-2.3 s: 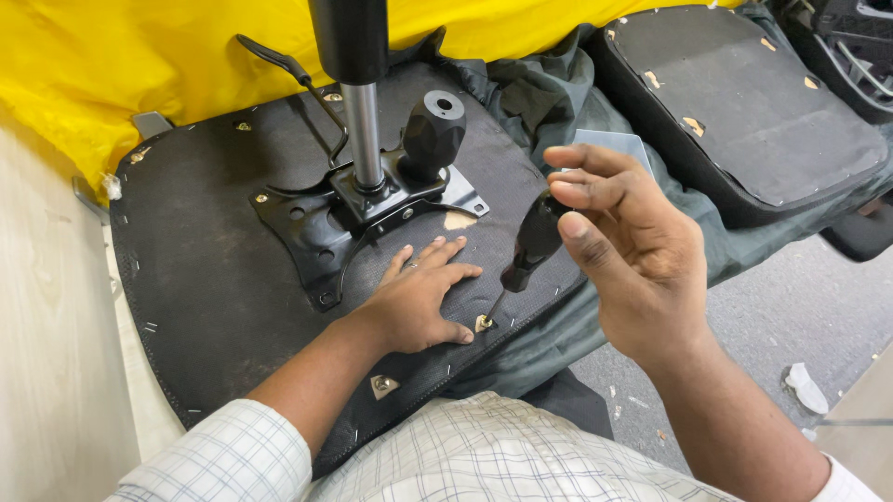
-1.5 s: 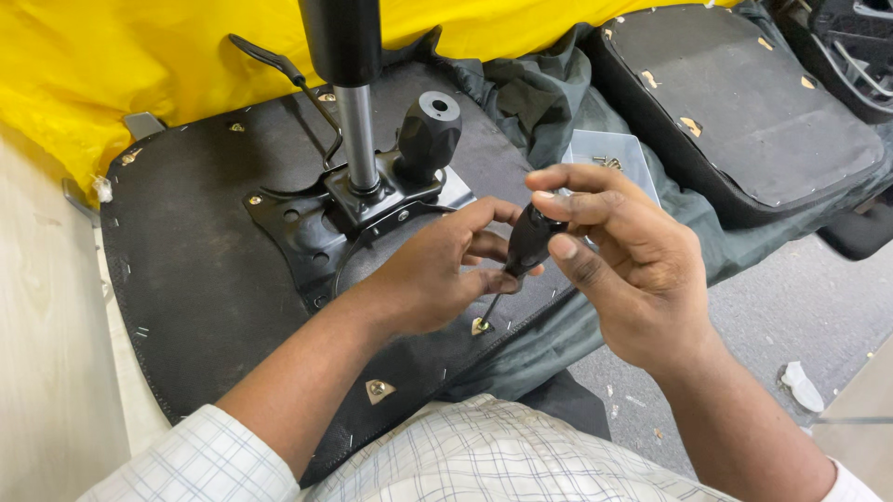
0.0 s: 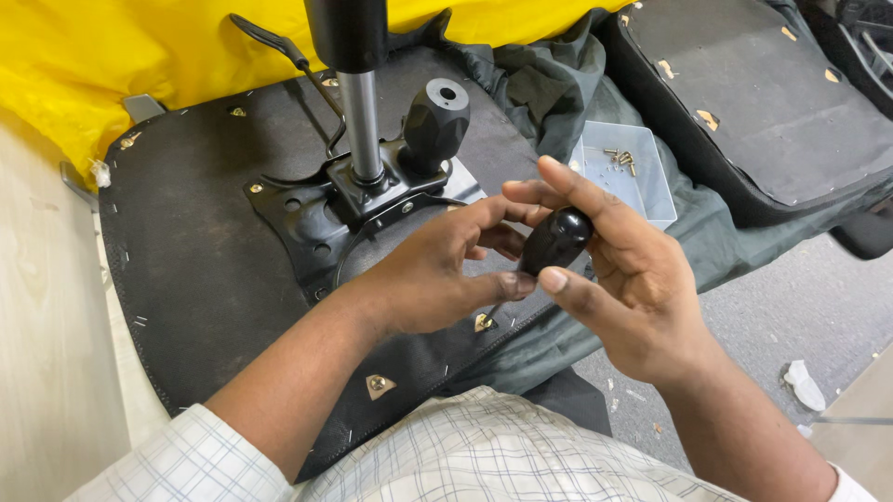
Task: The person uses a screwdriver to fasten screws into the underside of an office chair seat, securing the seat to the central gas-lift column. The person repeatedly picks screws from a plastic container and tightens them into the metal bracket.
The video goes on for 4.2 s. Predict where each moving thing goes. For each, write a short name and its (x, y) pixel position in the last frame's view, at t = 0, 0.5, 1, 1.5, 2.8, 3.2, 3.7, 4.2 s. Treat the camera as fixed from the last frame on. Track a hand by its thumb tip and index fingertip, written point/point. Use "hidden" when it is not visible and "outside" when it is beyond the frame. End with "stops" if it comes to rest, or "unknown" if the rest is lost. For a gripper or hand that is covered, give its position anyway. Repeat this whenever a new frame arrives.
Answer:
black-handled screwdriver: (544, 251) (540, 247) (539, 246) (530, 248) (527, 245) (526, 246) (530, 251) (526, 255)
left hand: (539, 295)/(543, 224) (535, 299)/(549, 226) (522, 305)/(534, 238) (529, 303)/(529, 250) (530, 303)/(537, 229) (528, 305)/(534, 249) (538, 295)/(555, 222) (520, 272)/(534, 227)
right hand: (541, 276)/(546, 165) (542, 270)/(542, 175) (529, 264)/(535, 181) (518, 277)/(529, 185) (531, 263)/(556, 205) (530, 257)/(549, 209) (551, 265)/(557, 211) (562, 259)/(566, 226)

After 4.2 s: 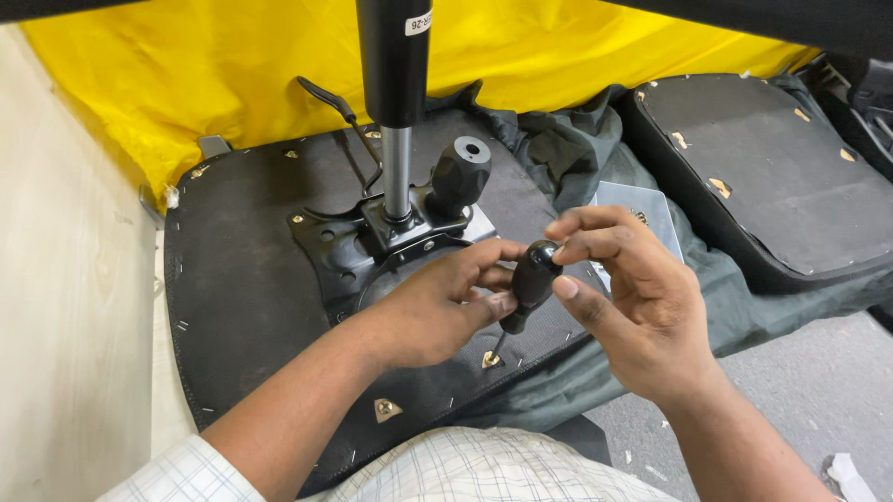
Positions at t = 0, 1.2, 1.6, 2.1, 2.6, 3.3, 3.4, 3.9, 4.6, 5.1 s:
black-handled screwdriver: (529, 286) (533, 298) (546, 295) (546, 293) (524, 286) (526, 274) (525, 272) (525, 279) stops
left hand: (523, 302)/(538, 264) (564, 335)/(548, 261) (568, 321)/(544, 255) (570, 322)/(533, 253) (558, 324)/(532, 265) (520, 311)/(522, 273) (507, 299)/(507, 252) (559, 308)/(521, 285) (486, 352)/(488, 333) (493, 351)/(491, 333)
right hand: (559, 290)/(563, 261) (544, 309)/(563, 271) (560, 289)/(558, 266) (563, 292)/(559, 253) (541, 286)/(549, 257) (550, 278)/(551, 252) (561, 269)/(548, 244) (542, 275)/(538, 249) (529, 280)/(521, 232) (531, 278)/(516, 247)

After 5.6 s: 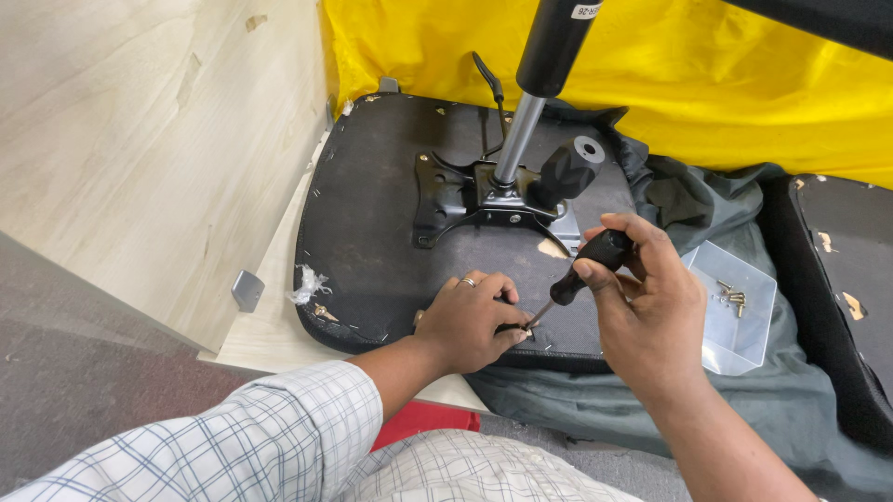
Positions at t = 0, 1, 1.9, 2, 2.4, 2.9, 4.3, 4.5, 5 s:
black-handled screwdriver: (578, 275) (573, 278) (579, 283) (579, 285) (578, 286) (567, 284) (568, 286) (560, 296) (574, 287)
right hand: (581, 269)/(606, 226) (573, 281)/(579, 235) (585, 261)/(588, 236) (601, 259)/(594, 253) (605, 252)/(567, 262) (602, 226)/(582, 259) (605, 223)/(589, 252) (583, 235)/(577, 273) (618, 218)/(604, 255)

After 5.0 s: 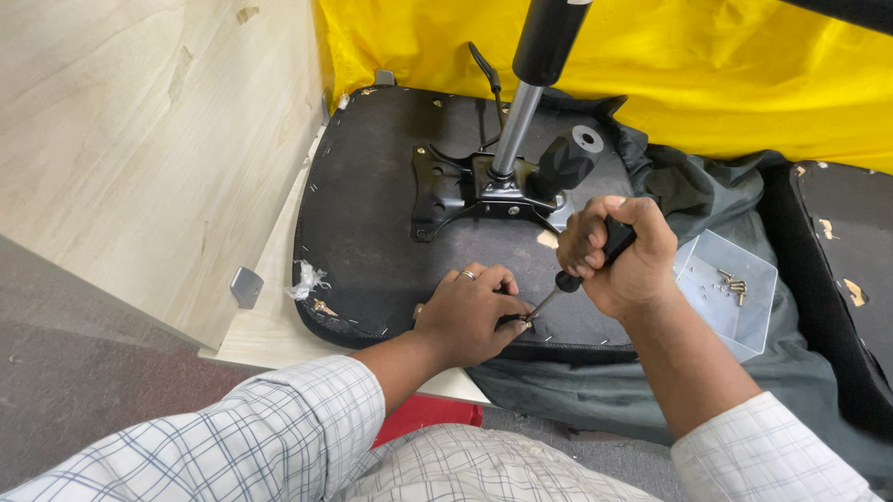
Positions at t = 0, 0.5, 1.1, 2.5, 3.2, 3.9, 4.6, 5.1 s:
black-handled screwdriver: (573, 275) (570, 273) (589, 276) (558, 307) (672, 222) (636, 242) hidden hidden
left hand: (524, 329)/(527, 314) (514, 340)/(523, 307) (514, 350)/(516, 301) (499, 378)/(518, 315) (493, 348)/(521, 308) (548, 225)/(511, 228) (535, 218)/(508, 230) (534, 209)/(506, 232)
right hand: (616, 203)/(603, 241) (607, 206)/(592, 241) (638, 198)/(614, 235) (592, 199)/(577, 241) (640, 194)/(630, 227) (621, 268)/(624, 240) (584, 286)/(567, 234) (582, 294)/(558, 230)

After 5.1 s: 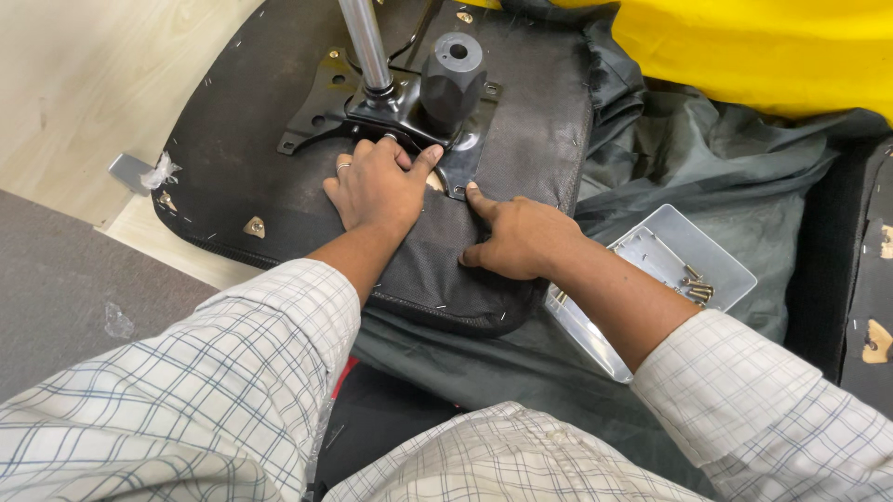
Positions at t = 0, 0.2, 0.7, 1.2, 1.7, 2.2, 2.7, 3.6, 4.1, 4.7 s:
left hand: (440, 152)/(407, 175) (438, 150)/(406, 175) (437, 150)/(405, 178) (433, 152)/(404, 176) (428, 161)/(403, 173) (428, 154)/(400, 170) (420, 154)/(387, 159) (439, 169)/(387, 160) (441, 176)/(399, 164) (432, 157)/(396, 165)
right hand: (463, 262)/(474, 181) (466, 259)/(477, 182) (465, 257)/(464, 190) (463, 251)/(481, 186) (464, 252)/(480, 178) (467, 258)/(479, 179) (470, 268)/(474, 183) (467, 242)/(474, 190) (464, 262)/(484, 190) (467, 260)/(475, 189)

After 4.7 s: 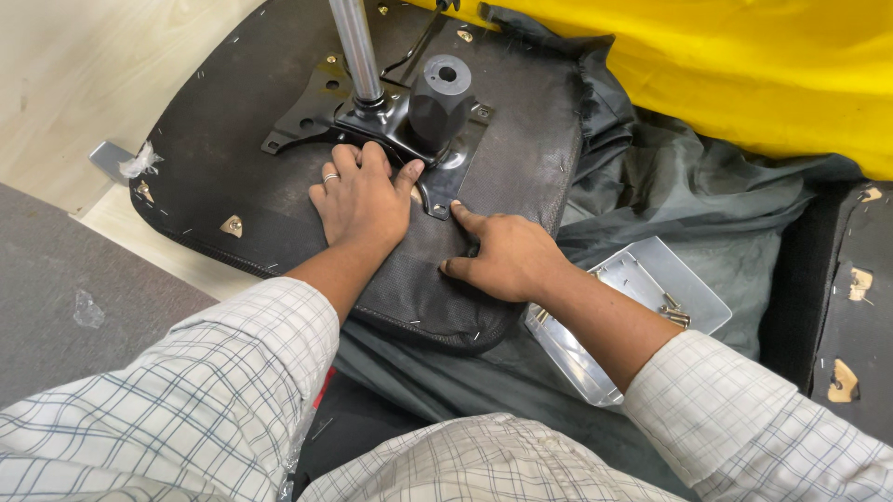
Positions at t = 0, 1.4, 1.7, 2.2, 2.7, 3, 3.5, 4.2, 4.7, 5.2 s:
black-handled screwdriver: hidden (467, 249) (481, 249) (756, 252) (762, 328) (764, 365) (768, 418) (693, 374) (556, 246) hidden
brass screw: hidden hidden hidden hidden hidden hidden hidden (598, 296) (461, 186) (443, 200)
left hand: (419, 166)/(384, 172) (429, 174)/(392, 181) (430, 175)/(395, 182) (430, 182)/(408, 190) (426, 180)/(404, 195) stops
right hand: (446, 271)/(460, 200) (449, 264)/(447, 206) (448, 259)/(453, 219) (691, 222)/(710, 233) (603, 303)/(596, 293) (593, 302)/(577, 279) (590, 306)/(586, 293) (601, 285)/(615, 272) (464, 175)/(475, 163) (450, 194)/(456, 179)

